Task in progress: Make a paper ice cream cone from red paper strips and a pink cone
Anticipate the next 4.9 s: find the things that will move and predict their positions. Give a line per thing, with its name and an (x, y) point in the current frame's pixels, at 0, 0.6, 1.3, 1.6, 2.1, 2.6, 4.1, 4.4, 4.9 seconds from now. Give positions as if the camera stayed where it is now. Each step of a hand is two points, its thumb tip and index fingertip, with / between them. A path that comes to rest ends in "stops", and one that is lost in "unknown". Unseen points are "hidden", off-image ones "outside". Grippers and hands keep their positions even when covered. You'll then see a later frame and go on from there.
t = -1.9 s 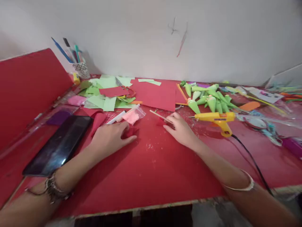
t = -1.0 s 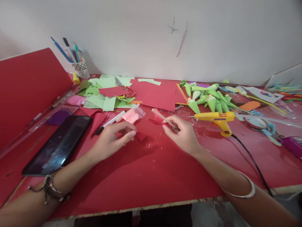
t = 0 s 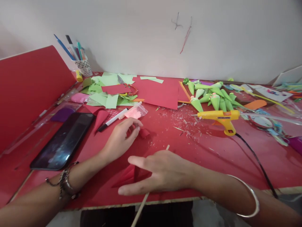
wooden stick: (149, 174) (136, 186) (145, 146) (147, 143) (157, 121) (161, 122) (165, 142) (174, 129) (148, 140)
curled red paper piece: hidden hidden (149, 144) (148, 146) (153, 135) (151, 131) (146, 141) (142, 134) (140, 130)
left hand: (139, 129)/(142, 129) (138, 135)/(142, 127) (137, 132)/(140, 128) (135, 128)/(137, 128) (139, 133)/(140, 131) (139, 135)/(141, 133) (142, 138)/(142, 144) (138, 131)/(137, 138) (139, 130)/(139, 138)

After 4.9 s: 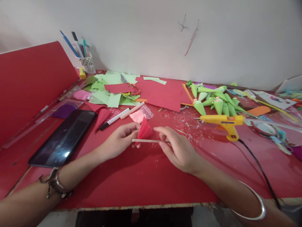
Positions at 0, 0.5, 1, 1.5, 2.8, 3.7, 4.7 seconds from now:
wooden stick: (151, 141) (144, 152) (143, 153) (142, 161) (164, 149) (156, 150) (154, 153)
curled red paper piece: (143, 131) (150, 141) (150, 143) (152, 147) (148, 144) (150, 143) (155, 148)
left hand: (143, 131)/(141, 138) (147, 146)/(145, 151) (149, 142)/(151, 157) (151, 154)/(147, 157) (149, 154)/(145, 161) (151, 155)/(146, 161) (150, 162)/(141, 161)
right hand: (161, 143)/(154, 132) (156, 151)/(156, 152) (154, 149)/(158, 154) (155, 156)/(152, 155) (158, 154)/(152, 151) (152, 152)/(162, 154) (152, 155)/(152, 156)

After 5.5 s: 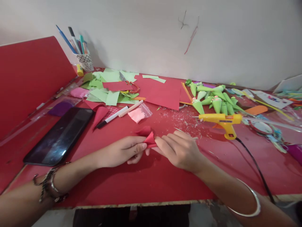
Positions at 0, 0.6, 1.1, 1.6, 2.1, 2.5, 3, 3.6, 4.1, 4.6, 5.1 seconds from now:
wooden stick: (156, 146) (153, 148) (157, 146) (159, 146) (161, 146) (168, 144) (179, 142) (193, 139) (196, 142) (193, 145) hidden
curled red paper piece: (150, 139) (151, 141) (152, 141) (153, 147) (152, 145) (149, 146) (152, 144) (150, 143) stops
left hand: (147, 145)/(148, 156) (146, 150)/(139, 161) (142, 149)/(137, 156) (148, 150)/(145, 156) (146, 143)/(151, 152) (144, 138)/(156, 135) (147, 146)/(143, 147) (148, 139)/(138, 154) (148, 142)/(139, 156) (149, 145)/(138, 155) (147, 139)/(140, 153)
right hand: (155, 146)/(157, 142) (156, 146)/(159, 150) (152, 149)/(157, 148) (151, 152)/(152, 150) (154, 146)/(156, 145) (157, 145)/(149, 140) (155, 144)/(150, 141) (157, 144)/(150, 138) (156, 146)/(149, 141) (153, 148)/(151, 142) (152, 147)/(153, 143)

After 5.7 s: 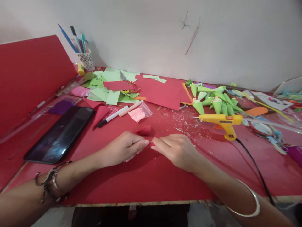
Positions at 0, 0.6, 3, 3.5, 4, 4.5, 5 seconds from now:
wooden stick: hidden (198, 148) (168, 117) stops
curled red paper piece: (151, 144) (148, 144) (138, 134) (138, 134) (138, 134) (146, 141) (145, 136)
left hand: (149, 142)/(136, 156) (149, 137)/(135, 153) (134, 129)/(139, 124) (131, 127)/(139, 123) (128, 129)/(139, 127) (132, 132)/(144, 130) (145, 136)/(147, 131)
right hand: (153, 148)/(158, 147) (157, 144)/(155, 140) unknown

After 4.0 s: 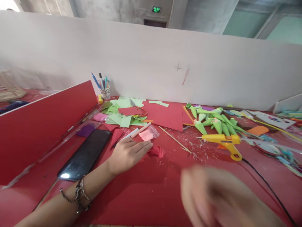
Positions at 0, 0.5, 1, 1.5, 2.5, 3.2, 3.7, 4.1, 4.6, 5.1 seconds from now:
curled red paper piece: (157, 152) (158, 159) (157, 155) (156, 151) (158, 152) (157, 152) (158, 152) (162, 155) (169, 143) (168, 142)
curled red paper piece: (154, 144) (154, 144) (154, 144) (154, 144) (154, 144) (154, 144) (154, 144) (154, 144) (150, 149) (153, 153)
left hand: (144, 148)/(152, 146) (147, 151)/(156, 149) (157, 154)/(158, 150) (156, 156)/(158, 149) (152, 156)/(154, 152) (151, 157)/(154, 152) (150, 153)/(152, 150) (145, 146)/(147, 143) (150, 156)/(150, 145) (150, 157)/(152, 152)

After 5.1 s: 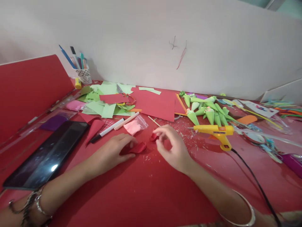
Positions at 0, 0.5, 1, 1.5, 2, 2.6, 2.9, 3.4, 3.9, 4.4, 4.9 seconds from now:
curled red paper piece: (138, 148) (139, 144) (140, 148) (144, 152) (140, 149) (140, 149) (141, 151) (142, 153) (141, 154) (141, 150) (142, 151)
left hand: (134, 154)/(137, 147) (136, 150)/(131, 155) (137, 152)/(138, 142) (140, 158)/(144, 148) (138, 156)/(144, 147) (137, 153)/(142, 148) (136, 153)/(140, 149) (137, 157)/(140, 151) (141, 161)/(145, 147) (139, 155)/(143, 146) (138, 153)/(142, 153)
right hand: (159, 141)/(153, 134) (143, 162)/(143, 159) (147, 151)/(150, 146) (150, 151)/(150, 150) (144, 156)/(140, 156) (144, 154)/(143, 159) (145, 153)/(144, 158) (151, 152)/(149, 153) (142, 157)/(144, 156) (148, 153)/(145, 156) (149, 153)/(146, 156)

